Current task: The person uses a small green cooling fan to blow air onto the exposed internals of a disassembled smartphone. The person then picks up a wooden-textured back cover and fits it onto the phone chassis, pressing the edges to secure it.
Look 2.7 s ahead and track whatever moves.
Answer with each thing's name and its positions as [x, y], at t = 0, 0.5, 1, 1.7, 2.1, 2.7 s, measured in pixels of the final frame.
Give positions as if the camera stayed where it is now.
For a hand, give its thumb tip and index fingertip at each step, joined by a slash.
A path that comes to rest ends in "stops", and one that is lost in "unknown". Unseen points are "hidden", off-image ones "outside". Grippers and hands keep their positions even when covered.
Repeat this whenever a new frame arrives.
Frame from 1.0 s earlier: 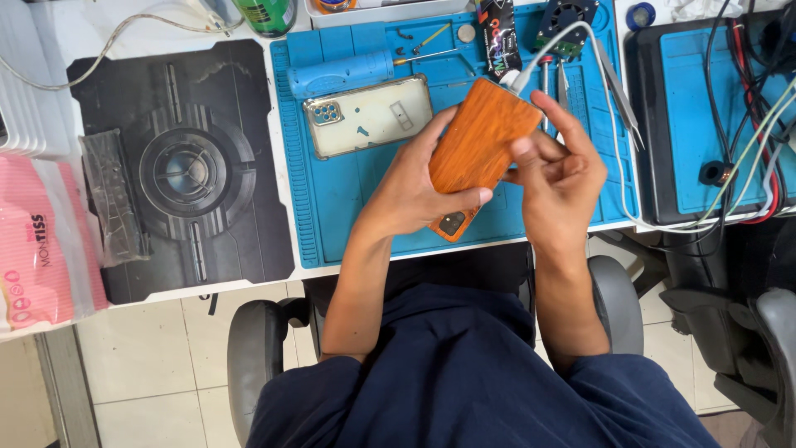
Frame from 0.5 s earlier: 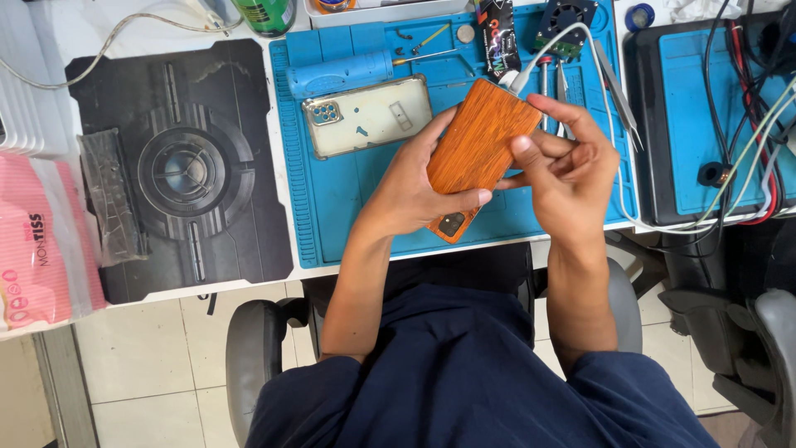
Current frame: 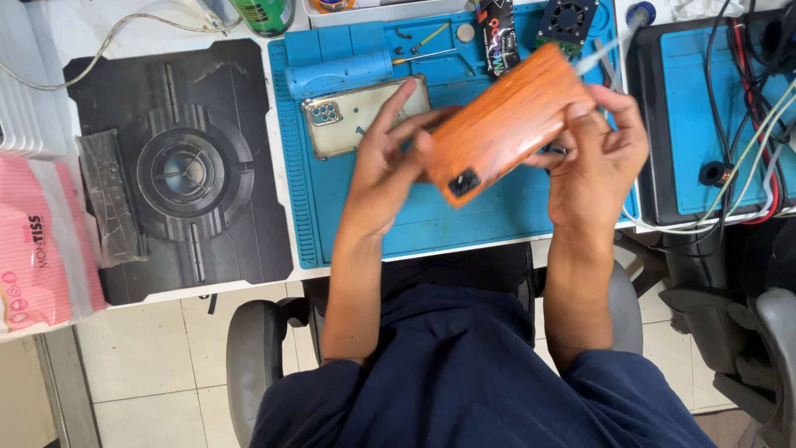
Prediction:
smartphone with wood-textured back: [506, 124] [484, 102] [397, 95] [373, 102] [367, 105] [389, 85]
white charging cable: [624, 77] [624, 77] [624, 77] [600, 157] [595, 151] [601, 133]
left hand: [438, 148]/[417, 82] [457, 132]/[454, 119] [394, 138]/[361, 86] [346, 131]/[344, 69] [342, 134]/[334, 75] [355, 79]/[382, 48]
right hand: [577, 105]/[583, 90] [536, 142]/[562, 138] [460, 152]/[487, 164] [449, 154]/[459, 133] [445, 156]/[454, 141] [432, 118]/[430, 70]

